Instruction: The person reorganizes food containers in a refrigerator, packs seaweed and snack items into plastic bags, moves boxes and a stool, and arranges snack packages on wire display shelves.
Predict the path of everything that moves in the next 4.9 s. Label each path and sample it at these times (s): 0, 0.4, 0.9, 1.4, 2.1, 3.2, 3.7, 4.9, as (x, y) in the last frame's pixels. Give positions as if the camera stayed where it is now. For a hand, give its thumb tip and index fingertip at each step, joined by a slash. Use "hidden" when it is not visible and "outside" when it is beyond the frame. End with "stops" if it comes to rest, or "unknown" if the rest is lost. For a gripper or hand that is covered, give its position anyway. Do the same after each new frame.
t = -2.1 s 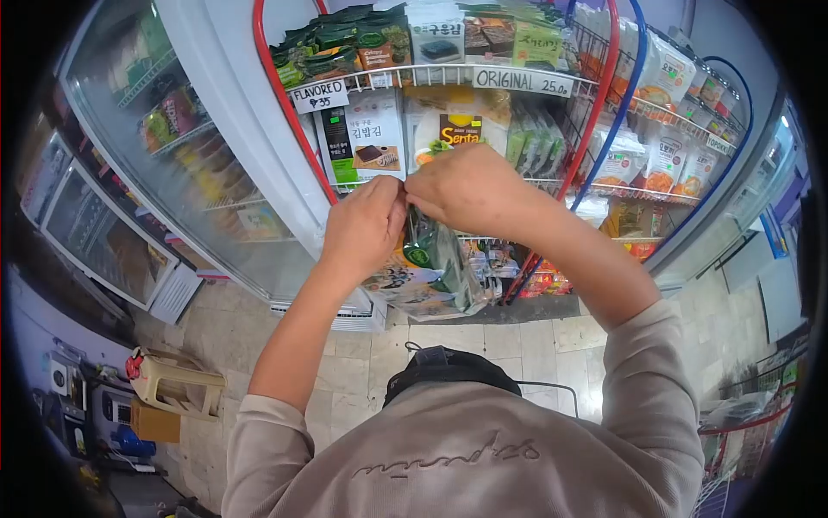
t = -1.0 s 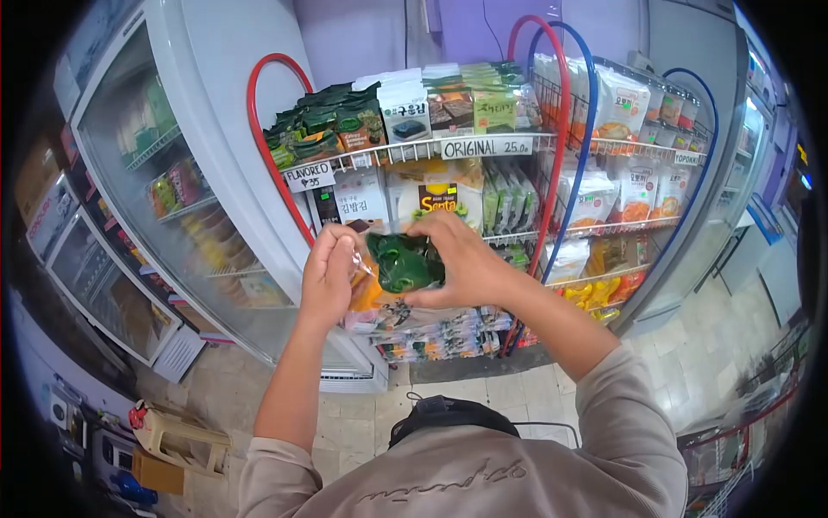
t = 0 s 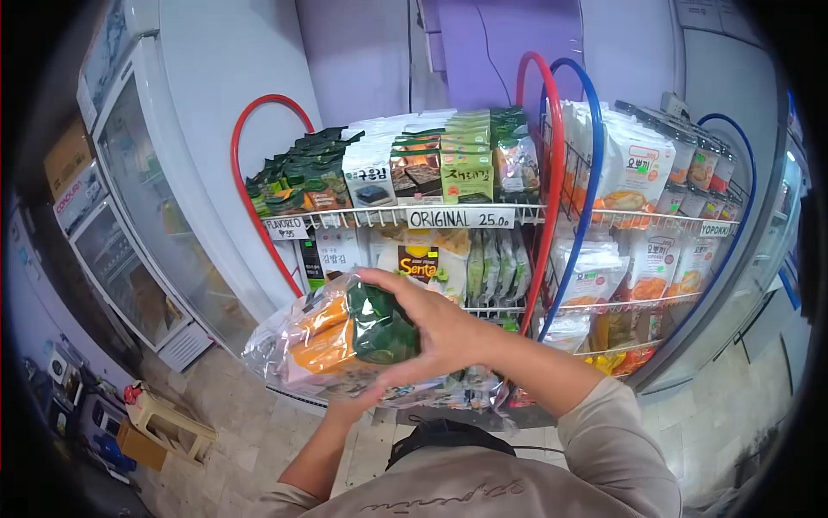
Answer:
clear plastic seaweed multipack bag: (304, 350) (352, 311) (326, 253) (301, 255) (311, 247) (337, 235) (346, 256) (320, 264)
bunch of green and orange seaweed packs: (352, 330) (404, 287) (519, 81) (516, 158) (468, 144) (468, 144) (468, 144) hidden
green and orange seaweed pack: hidden hidden (378, 251) (346, 265) (359, 252) (345, 252) (347, 273) (502, 160)
left hand: (383, 389)/(375, 361) (420, 360)/(420, 332) (346, 292)/(355, 265) (311, 300)/(329, 272) (317, 292)/(337, 263) (315, 269)/(341, 262) (316, 293)/(350, 287) (336, 320)/(351, 296)
right hand: (387, 369)/(371, 266) (430, 336)/(428, 239) (538, 113)/(528, 48) (525, 166)/(507, 138) (459, 150)/(444, 104) (363, 266)/(385, 223) (351, 292)/(390, 241) (522, 164)/(500, 140)

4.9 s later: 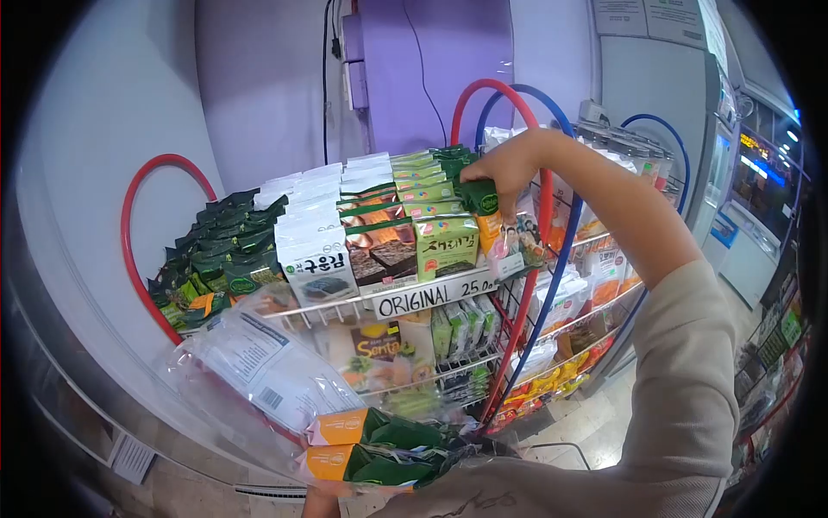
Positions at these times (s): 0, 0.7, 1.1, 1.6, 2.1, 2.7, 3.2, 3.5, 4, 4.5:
clear plastic seaweed multipack bag: (278, 388) (294, 407) (279, 399) (278, 404) (290, 456) (342, 502) (402, 500) (423, 489) (434, 482) (439, 472)
green and orange seaweed pack: hidden hidden hidden hidden hidden (502, 479) (502, 479) (499, 479) (503, 484) (505, 459)
pair of green and orange seaweed packs: (369, 447) (403, 455) (380, 462) (373, 467) (374, 471) (401, 510) (440, 510) (451, 500) (466, 498) (474, 487)
left hand: (331, 455)/(329, 416) (354, 467)/(346, 429) (339, 484)/(336, 452) (341, 482)/(334, 457) outside/(355, 498) outside outside (458, 516)/(428, 504) (469, 512)/(440, 501) (478, 508)/(448, 491)
right hand: (516, 222)/(474, 192) (512, 227)/(505, 213) (505, 230)/(483, 186) (504, 222)/(475, 171) (511, 373)/(503, 342) (518, 472)/(515, 463) (518, 486)/(514, 483) (509, 483)/(500, 472) (502, 487)/(493, 474) (488, 474)/(486, 462)

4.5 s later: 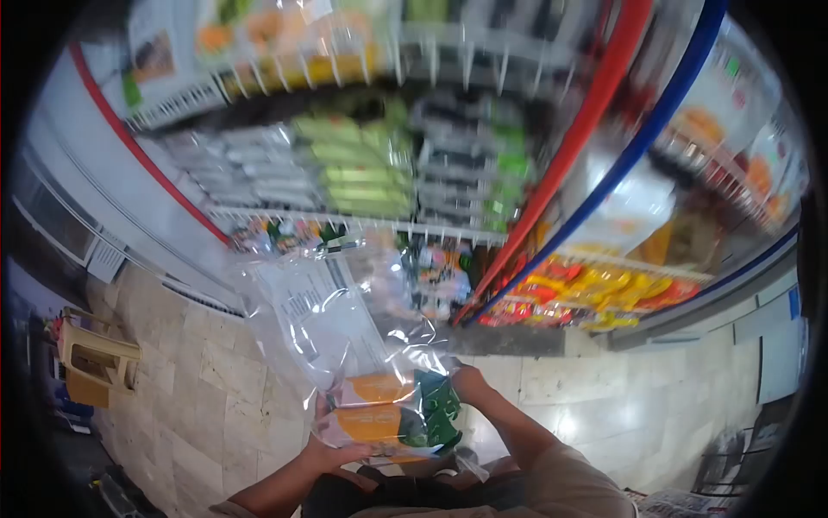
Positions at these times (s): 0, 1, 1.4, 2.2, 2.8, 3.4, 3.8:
pair of green and orange seaweed packs: (388, 408) hidden (68, 124) hidden hidden hidden hidden

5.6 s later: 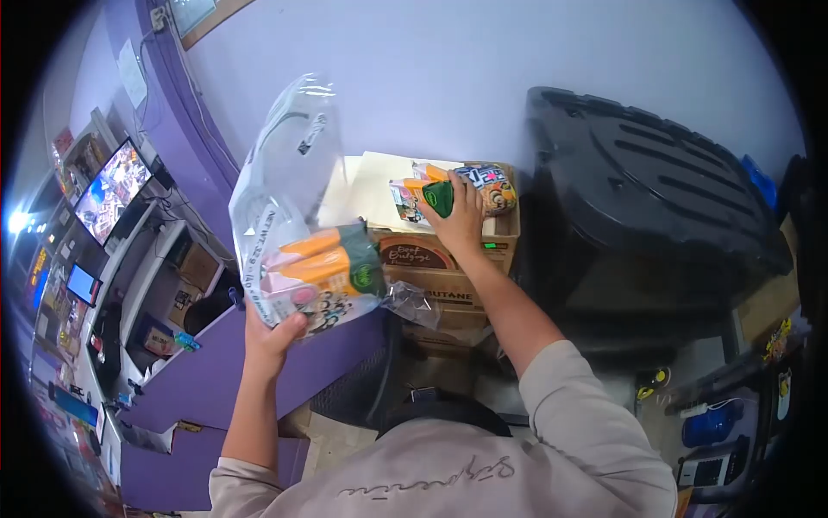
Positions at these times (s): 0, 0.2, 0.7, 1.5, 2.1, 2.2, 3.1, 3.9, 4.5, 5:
clear plastic seaweed multipack bag: (295, 220) (309, 190) (358, 164) (377, 85) (418, 120) (404, 141) (631, 386) hidden (787, 336) hidden
pair of green and orange seaweed packs: (323, 275) (335, 233) (393, 202) (488, 212) (473, 211) (456, 213) (692, 360) hidden hidden hidden
left hand: (300, 316)/(279, 272) (320, 272)/(291, 233) (372, 229)/(347, 191) (355, 147)/(349, 132) (393, 151)/(381, 145) (408, 171)/(410, 161) (673, 419)/(675, 381) unknown
right hand: (426, 207)/(454, 174) (426, 213)/(445, 181) (438, 203)/(448, 175) (506, 200)/(506, 188) (500, 191)/(516, 175) (475, 207)/(499, 184) (666, 447)/(702, 384) unknown

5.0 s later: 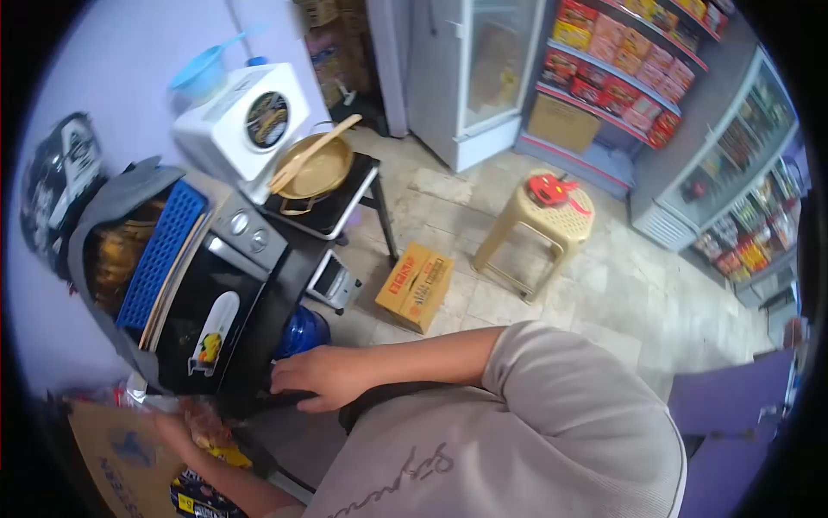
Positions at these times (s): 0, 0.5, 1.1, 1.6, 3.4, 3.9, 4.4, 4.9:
clear plastic seaweed multipack bag: (153, 396) (205, 426) stops
red price label gun: (549, 190) (549, 190) (549, 190) (549, 190) (549, 190) (548, 192) (541, 199) (452, 199)
left hand: (181, 412)/(146, 403) (159, 360)/(133, 351) (324, 428)/(310, 420) (346, 395)/(327, 381) unknown
right hand: (310, 407)/(283, 389) (413, 354)/(398, 332) (524, 283)/(507, 270) (528, 257)/(518, 239) unknown

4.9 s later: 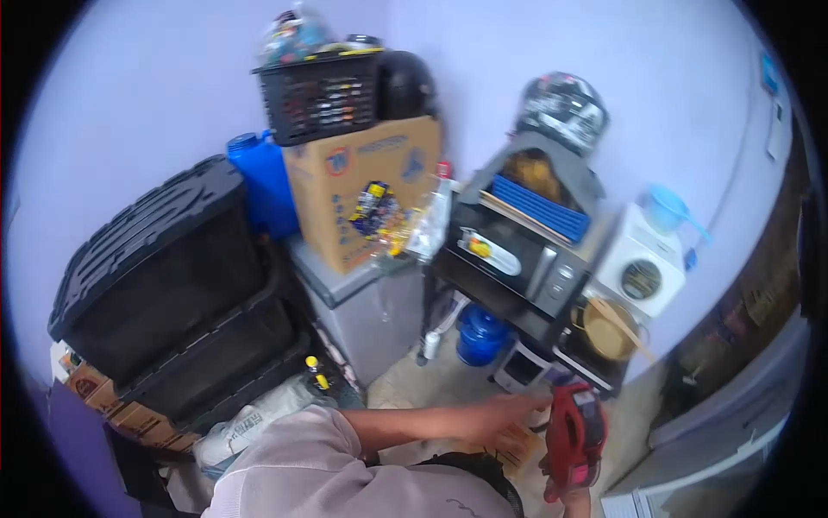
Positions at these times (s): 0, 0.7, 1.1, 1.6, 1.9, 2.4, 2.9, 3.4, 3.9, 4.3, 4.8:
red price label gun: (576, 434) (229, 273) (194, 210) (73, 239) (63, 282) (60, 299) (51, 313) (51, 313) hidden hidden hidden
left hand: (521, 446)/(550, 403) (215, 303)/(224, 289) (208, 359)/(205, 346) (196, 499)/(191, 492) outside outside outside unknown
right hand: (559, 465)/(558, 460) (236, 303)/(222, 306) (208, 246)/(194, 248) (93, 247)/(93, 231) (73, 278)/(74, 253) (69, 291)/(66, 267) (138, 467)/(128, 470) (153, 478)/(147, 483) outside outside unknown

